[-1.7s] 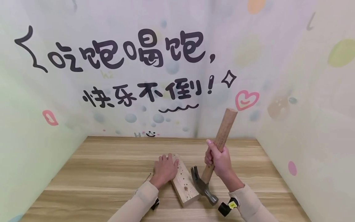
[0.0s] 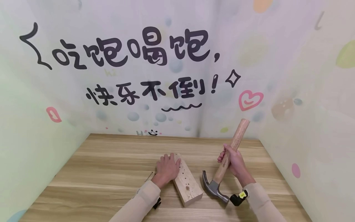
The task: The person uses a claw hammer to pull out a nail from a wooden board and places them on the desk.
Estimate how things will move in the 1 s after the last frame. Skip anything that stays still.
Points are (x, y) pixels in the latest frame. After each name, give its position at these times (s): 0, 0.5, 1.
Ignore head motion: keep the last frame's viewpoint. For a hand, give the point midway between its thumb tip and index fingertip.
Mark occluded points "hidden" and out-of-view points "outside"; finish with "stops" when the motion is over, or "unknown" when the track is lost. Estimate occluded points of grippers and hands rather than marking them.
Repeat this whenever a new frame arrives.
right hand: (223, 147) (225, 150) (226, 156)

